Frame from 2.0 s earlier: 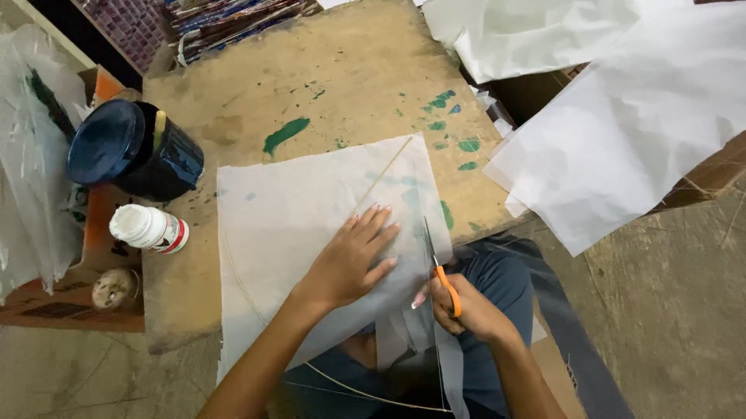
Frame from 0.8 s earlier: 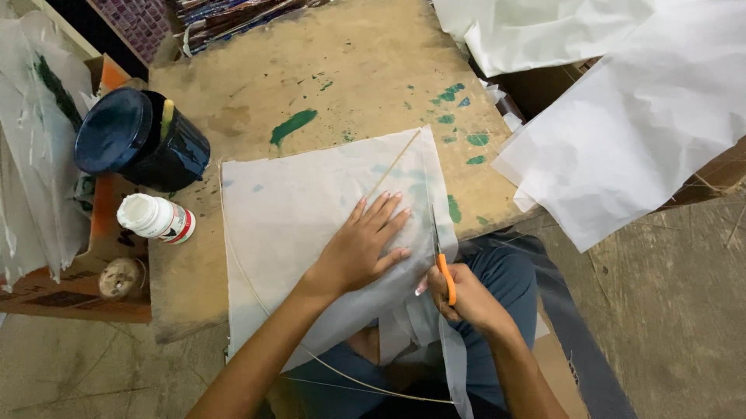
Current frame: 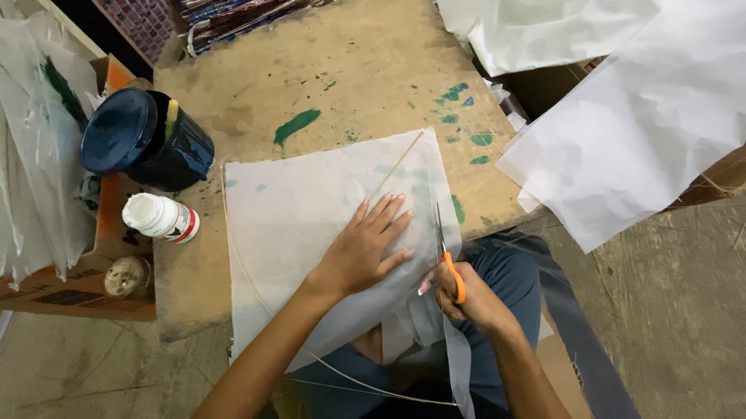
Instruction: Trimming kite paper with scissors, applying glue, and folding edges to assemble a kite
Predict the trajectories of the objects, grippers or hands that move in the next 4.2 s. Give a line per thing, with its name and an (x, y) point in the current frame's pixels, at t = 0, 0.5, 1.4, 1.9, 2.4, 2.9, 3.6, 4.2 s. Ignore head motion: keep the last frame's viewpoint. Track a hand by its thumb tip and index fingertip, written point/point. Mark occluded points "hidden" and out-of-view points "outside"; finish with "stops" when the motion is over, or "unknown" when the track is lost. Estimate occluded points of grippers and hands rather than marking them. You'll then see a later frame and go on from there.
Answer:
left hand: (414, 253)/(413, 214) (413, 255)/(412, 216) (412, 260)/(412, 220) (410, 265)/(411, 224) (404, 256)/(412, 221) (393, 240)/(395, 210) (395, 246)/(395, 215) (395, 249)/(395, 217)

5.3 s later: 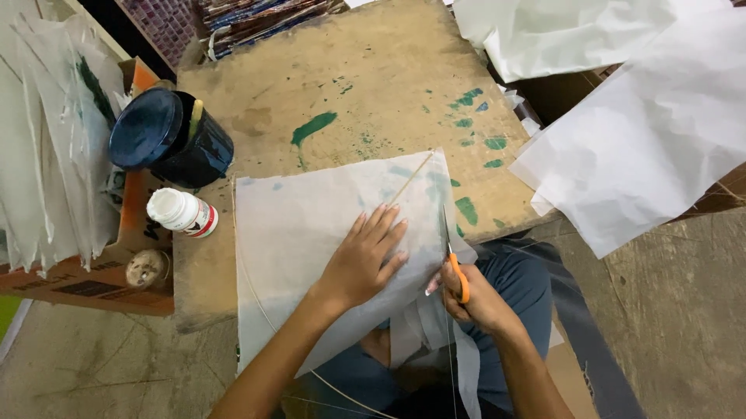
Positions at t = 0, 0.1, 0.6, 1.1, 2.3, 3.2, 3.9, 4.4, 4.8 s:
left hand: (406, 254)/(407, 224) (407, 255)/(408, 224) (407, 260)/(408, 229) (414, 244)/(417, 220) (422, 248)/(426, 218) (423, 252)/(426, 222) (412, 241)/(411, 209) (411, 246)/(407, 214) (411, 249)/(408, 217)

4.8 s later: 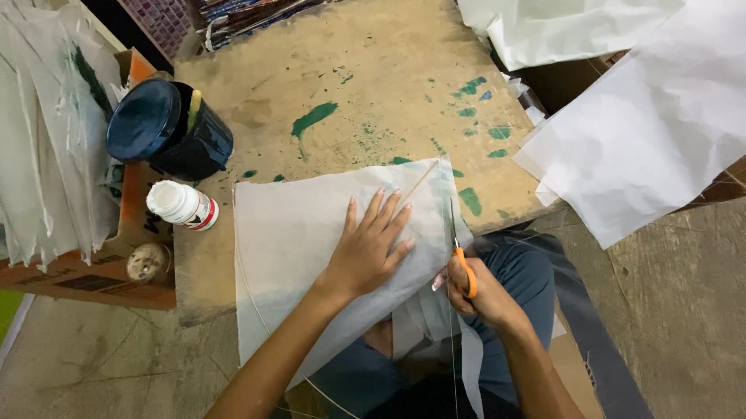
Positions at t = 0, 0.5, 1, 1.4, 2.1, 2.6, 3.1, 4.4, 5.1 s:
left hand: (413, 241)/(411, 208) (413, 241)/(411, 209) (413, 244)/(410, 211) (414, 248)/(411, 215) (426, 283)/(410, 221) (418, 284)/(410, 220) (424, 275)/(410, 220) (392, 237)/(404, 208) (396, 244)/(407, 219)
right hand: (446, 247)/(457, 298) (443, 255)/(453, 292) (443, 257)/(452, 293) (447, 255)/(457, 294) (443, 259)/(459, 296) (448, 262)/(446, 294) (448, 251)/(438, 286) (450, 249)/(433, 277) (447, 245)/(443, 289)

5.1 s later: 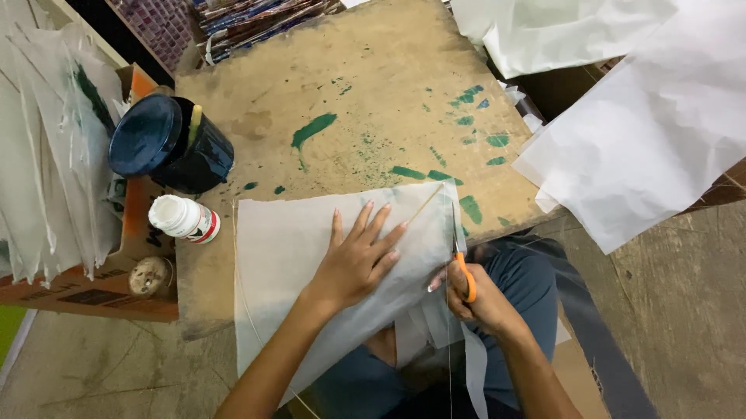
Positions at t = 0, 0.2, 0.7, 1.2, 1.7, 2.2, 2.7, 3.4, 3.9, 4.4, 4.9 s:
left hand: (398, 252)/(408, 226) (400, 253)/(409, 227) (400, 254)/(408, 228) (400, 254)/(408, 228) (401, 257)/(409, 229) (402, 259)/(412, 230) (403, 257)/(412, 230) (401, 259)/(412, 231) (405, 259)/(419, 232) (405, 265)/(419, 240) (406, 264)/(422, 239)
right hand: (448, 252)/(445, 297) (447, 251)/(455, 295) (452, 257)/(448, 294) (448, 257)/(444, 290) (447, 256)/(443, 292) (446, 257)/(452, 293) (444, 245)/(443, 288) (443, 242)/(449, 292) (461, 252)/(452, 296) (460, 266)/(438, 303) (463, 258)/(443, 300)

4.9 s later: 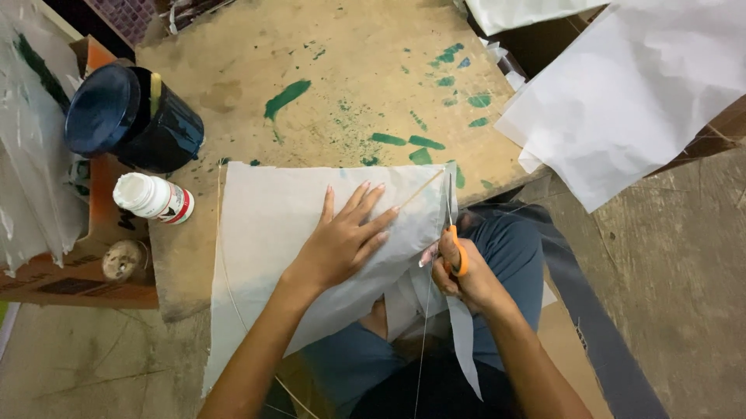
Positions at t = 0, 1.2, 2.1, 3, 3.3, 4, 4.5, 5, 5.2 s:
orange-handled scissors: (452, 227) (454, 223) (454, 223) (458, 219) (457, 218) (459, 216) (460, 213) stops
right hand: (445, 225)/(427, 269) (443, 221)/(441, 269) (439, 222)/(446, 271) (448, 216)/(444, 261) (448, 214)/(444, 261) (445, 215)/(452, 258) (448, 210)/(458, 258) (443, 209)/(447, 252) (446, 207)/(446, 254)

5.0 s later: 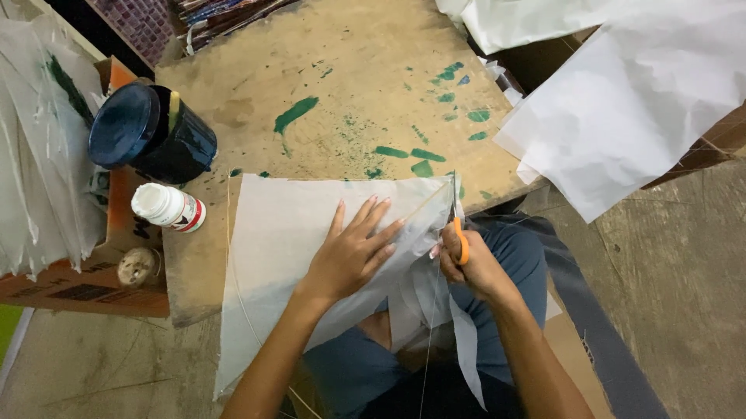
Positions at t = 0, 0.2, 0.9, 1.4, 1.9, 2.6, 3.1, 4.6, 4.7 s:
orange-handled scissors: (457, 220) (457, 217) (455, 215) (458, 213) (461, 211) (462, 208) (461, 207) (500, 209) (489, 207)
left hand: (396, 247)/(406, 223) (396, 247)/(407, 222) (395, 247)/(405, 221) (395, 247)/(406, 222) (396, 247)/(408, 221) (396, 247)/(407, 223) (395, 247)/(408, 223) (391, 236)/(404, 209) (390, 229)/(401, 205)
right hand: (444, 218)/(448, 259) (447, 216)/(447, 262) (444, 215)/(443, 258) (447, 206)/(451, 263) (451, 207)/(455, 257) (453, 204)/(467, 262) (451, 198)/(472, 260) (472, 213)/(460, 246) (467, 216)/(449, 235)

